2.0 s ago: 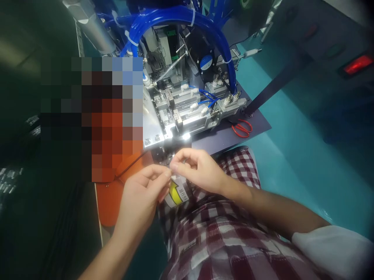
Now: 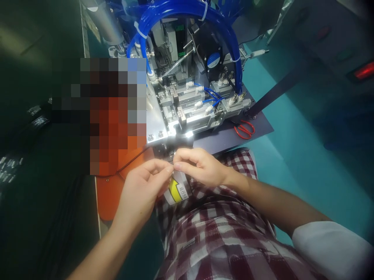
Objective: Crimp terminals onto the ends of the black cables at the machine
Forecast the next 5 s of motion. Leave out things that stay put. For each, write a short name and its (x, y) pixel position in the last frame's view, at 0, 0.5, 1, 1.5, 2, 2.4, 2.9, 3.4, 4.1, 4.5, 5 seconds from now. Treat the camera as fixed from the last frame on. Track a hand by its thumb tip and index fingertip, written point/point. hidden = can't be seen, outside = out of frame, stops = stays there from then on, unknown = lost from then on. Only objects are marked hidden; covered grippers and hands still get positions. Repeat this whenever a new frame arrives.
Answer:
left hand: (175, 165)/(172, 175) (177, 168)/(177, 172) (174, 161)/(174, 160) (164, 164)/(174, 158) (163, 163)/(173, 156) (164, 164)/(173, 156) (164, 162)/(173, 155) (161, 163)/(174, 156) (161, 164)/(174, 156) (164, 163)/(174, 156) (164, 161)/(173, 156)
right hand: (173, 167)/(180, 172) (179, 161)/(183, 170) (177, 155)/(185, 161) (176, 152)/(182, 156) (176, 151)/(184, 157) (176, 151)/(182, 157) (175, 150)/(183, 157) (177, 152)/(181, 157) stops

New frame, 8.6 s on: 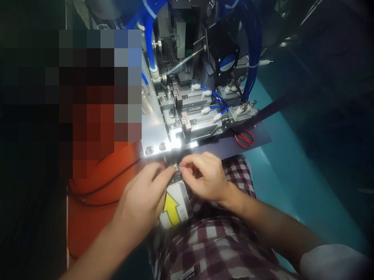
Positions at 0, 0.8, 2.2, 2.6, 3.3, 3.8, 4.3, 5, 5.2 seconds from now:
black cable: (98, 205) (97, 206) (99, 205) (97, 206) (98, 208) (98, 208) (94, 211) (90, 210) (89, 211)
right hand: (182, 166)/(182, 171) (182, 165)/(181, 169) (181, 160)/(183, 167) (178, 165)/(181, 168) (179, 171)/(182, 176) (179, 166)/(183, 171) (178, 160)/(182, 171) (179, 159)/(183, 170) (180, 158)/(183, 170)

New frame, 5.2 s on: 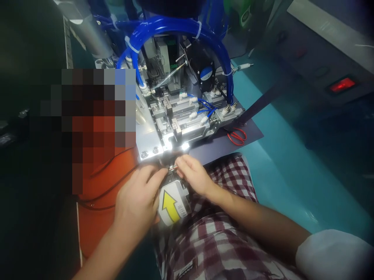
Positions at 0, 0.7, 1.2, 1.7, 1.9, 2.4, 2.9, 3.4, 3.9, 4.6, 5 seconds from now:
black cable: (98, 209) (96, 212) (127, 197) (123, 199) (125, 199) (119, 200) (119, 167) (116, 181) stops
black cable: hidden hidden hidden hidden hidden hidden hidden hidden (20, 259) (98, 219) (110, 202)
left hand: (157, 180)/(165, 172) (157, 180)/(166, 171) (114, 205)/(122, 201) (111, 211)/(129, 193) (115, 207)/(128, 193) (133, 204)/(124, 193) (126, 176)/(119, 164) (94, 204)/(85, 193) outside (147, 228)/(153, 231) (63, 169)/(66, 164)
right hand: (174, 160)/(179, 171) (171, 162)/(177, 171) (171, 163)/(177, 171) (174, 161)/(183, 171) (198, 174)/(206, 179) (212, 190)/(220, 191) (217, 194)/(223, 196) (222, 190)/(229, 193) (221, 188)/(229, 198) (184, 199)/(188, 198) (188, 205)/(193, 207)

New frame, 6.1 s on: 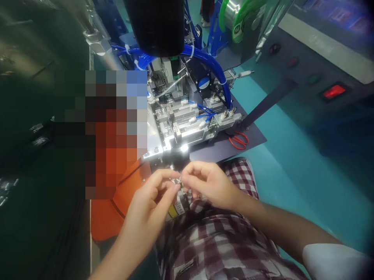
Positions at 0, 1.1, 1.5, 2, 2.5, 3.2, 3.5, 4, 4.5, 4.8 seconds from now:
black cable: (118, 208) (116, 203) (116, 206) (116, 206) (116, 207) (115, 207) (114, 197) (108, 195) (111, 200) (112, 199)
left hand: (180, 186)/(180, 181) (170, 181)/(169, 185) (170, 182)/(168, 190) (171, 183)/(169, 191) (172, 184)/(170, 194) (175, 190)/(172, 194) (171, 185)/(167, 191) (162, 178)/(160, 186) (163, 178)/(162, 189) (167, 181)/(163, 192)
right hand: (178, 177)/(183, 182) (174, 188)/(175, 192) (176, 182)/(177, 184) (171, 188)/(177, 186) (177, 185)/(178, 188) (179, 186)/(180, 188) (168, 187)/(175, 189) (165, 184)/(169, 183) (165, 180)/(170, 181) (167, 182)/(173, 186)

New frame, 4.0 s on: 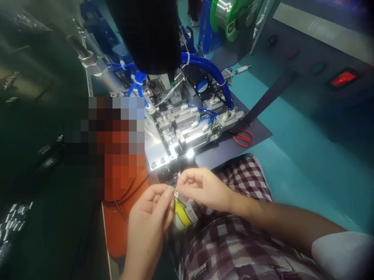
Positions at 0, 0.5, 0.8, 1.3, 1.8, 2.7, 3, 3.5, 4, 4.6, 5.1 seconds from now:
black cable: (121, 212) (124, 216) (125, 217) (126, 213) (128, 218) (130, 223) (134, 221) (128, 217) (123, 224) (120, 218) (123, 220)
left hand: (172, 187)/(171, 196) (173, 188)/(173, 198) (178, 191)/(174, 201) (179, 192)/(175, 205) (179, 192)/(177, 202) (184, 197)/(182, 203) (187, 200)/(183, 207) (182, 194)/(179, 201) (176, 189)/(174, 199) (175, 189)/(174, 198) (173, 188)/(172, 198)
right hand: (175, 194)/(179, 192) (175, 190)/(180, 190) (177, 192)/(184, 195) (178, 193)/(185, 196) (180, 201)/(186, 200) (187, 204)/(192, 203) (190, 202)/(192, 201) (183, 192)/(188, 192) (177, 193)/(183, 194) (168, 198)/(181, 190) (169, 196)/(181, 191)

